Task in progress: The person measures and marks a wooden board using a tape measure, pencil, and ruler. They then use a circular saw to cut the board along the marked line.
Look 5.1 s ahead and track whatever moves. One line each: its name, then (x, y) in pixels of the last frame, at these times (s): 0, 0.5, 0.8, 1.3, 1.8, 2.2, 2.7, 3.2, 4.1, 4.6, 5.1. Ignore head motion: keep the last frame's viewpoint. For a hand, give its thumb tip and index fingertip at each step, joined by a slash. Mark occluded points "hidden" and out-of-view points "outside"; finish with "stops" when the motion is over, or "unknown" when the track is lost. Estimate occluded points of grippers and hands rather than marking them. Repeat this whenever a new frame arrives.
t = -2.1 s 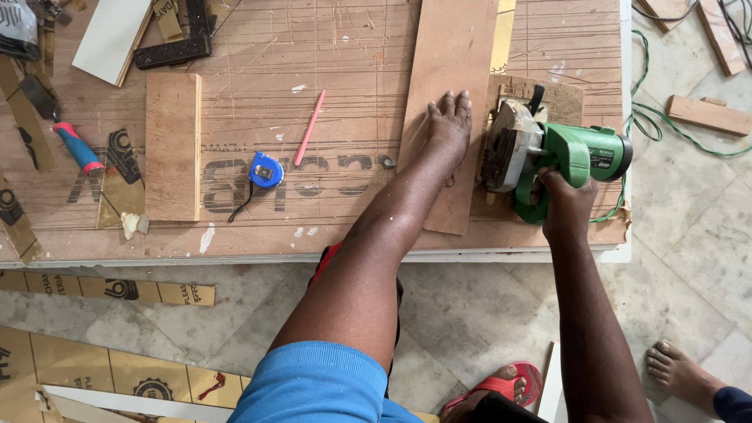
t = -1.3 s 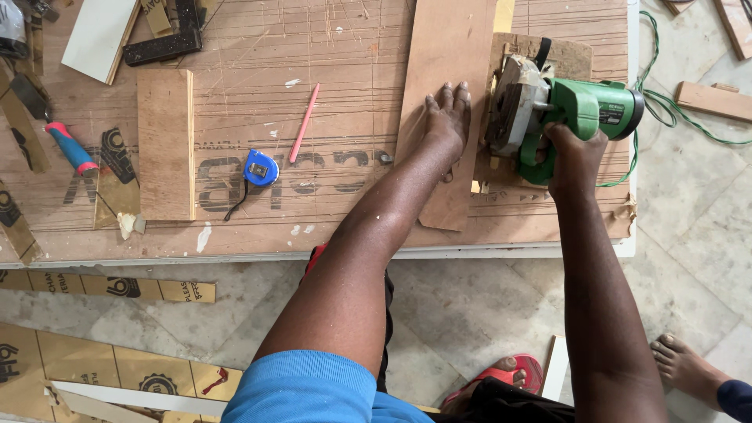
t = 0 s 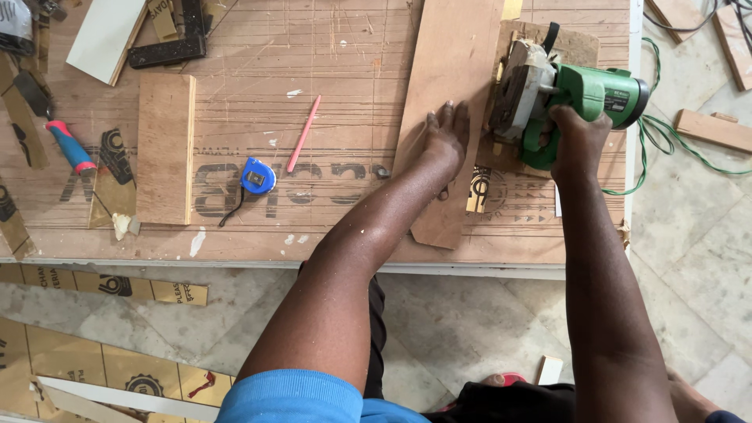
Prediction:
green circular saw: (566, 99) (568, 90) (571, 84) (569, 86) (565, 77) (563, 71) (568, 48) (570, 42) outside outside outside
left hand: (433, 181)/(461, 120) (434, 201)/(464, 123) (434, 204)/(465, 126) (434, 198)/(464, 134) (442, 211)/(456, 146) (443, 197)/(458, 146) (439, 186)/(463, 112) (447, 132)/(462, 74) (450, 126)/(475, 18) (450, 93)/(475, 20) (443, 92)/(472, 18)
right hand: (555, 109)/(559, 104) (557, 98)/(560, 95) (559, 92)/(562, 89) (559, 89)/(562, 85) (556, 77)/(559, 74) (557, 70)/(560, 66) (558, 48)/(560, 47) (562, 40)/(563, 39) outside outside outside

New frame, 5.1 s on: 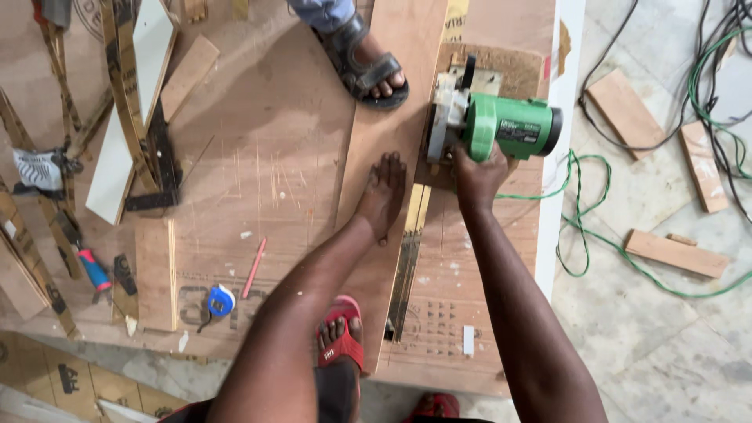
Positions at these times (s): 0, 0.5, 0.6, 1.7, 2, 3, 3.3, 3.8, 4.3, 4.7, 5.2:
green circular saw: (491, 122) (506, 113) (507, 111) (522, 61) (530, 40) (538, 18) (536, 11) outside outside outside outside
left hand: (377, 231)/(398, 169) (418, 38)/outside (425, 37)/outside (420, 65)/outside (430, 70)/outside (430, 68)/outside (430, 82)/outside (426, 86)/outside (422, 87)/outside (419, 90)/outside (421, 95)/outside
right hand: (460, 146)/(465, 149) (474, 144)/(478, 144) (475, 145)/(479, 145) (497, 96)/(498, 92) (508, 71)/(510, 65) (518, 42)/(520, 37) (517, 33)/(520, 28) (523, 2)/outside outside outside outside

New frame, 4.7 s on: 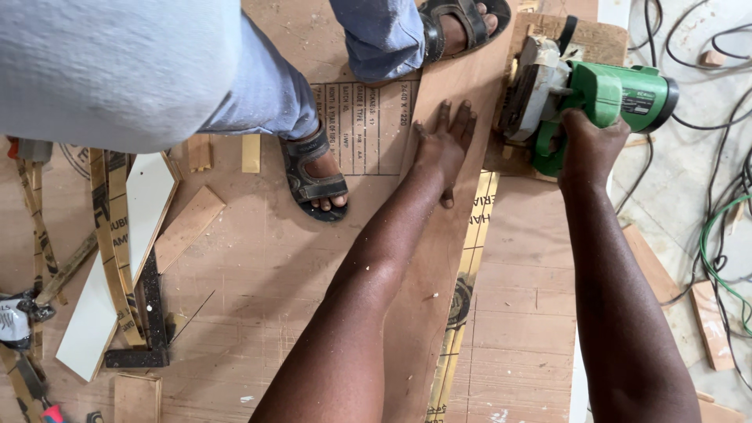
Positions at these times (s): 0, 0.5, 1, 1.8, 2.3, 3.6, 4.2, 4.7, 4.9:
green circular saw: (582, 100) (579, 84) (587, 57) (603, 14) outside (650, 329) outside outside outside
left hand: (446, 209)/(473, 111) (446, 212)/(473, 117) (441, 209)/(472, 118) (442, 214)/(469, 119) (443, 210)/(470, 118) (431, 285)/(451, 212) (415, 311)/(439, 254) outside outside
right hand: (569, 110)/(574, 106) (576, 95)/(577, 87) (582, 73)/(586, 64) (590, 29)/(593, 27) outside (635, 340)/(630, 330) outside outside outside

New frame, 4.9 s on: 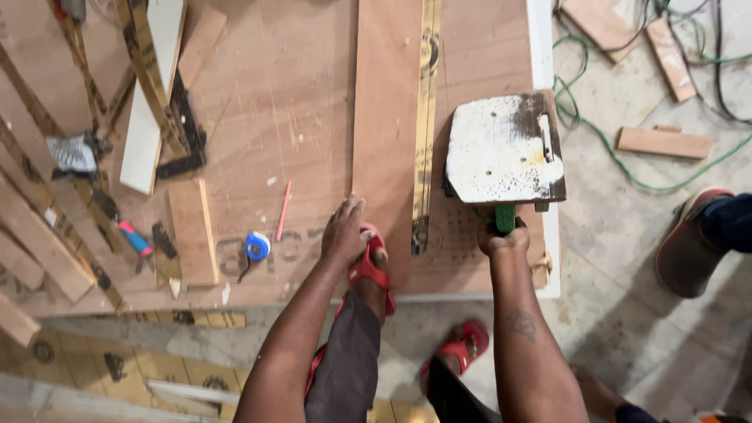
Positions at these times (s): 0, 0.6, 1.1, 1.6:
green circular saw: (503, 155) (485, 247) stops
blue tape measure: (256, 247) (256, 247) (277, 294) (281, 307)
long gold printed laminate strip: (427, 112) (427, 112) (446, 216) (444, 224)
left hand: (372, 233)/(360, 199) (322, 330)/(307, 306) (279, 320)/(257, 290) (276, 320)/(261, 298)
right hand: (514, 216)/(509, 207) (469, 279)/(463, 281) (443, 292)/(454, 297) (444, 293)/(455, 296)

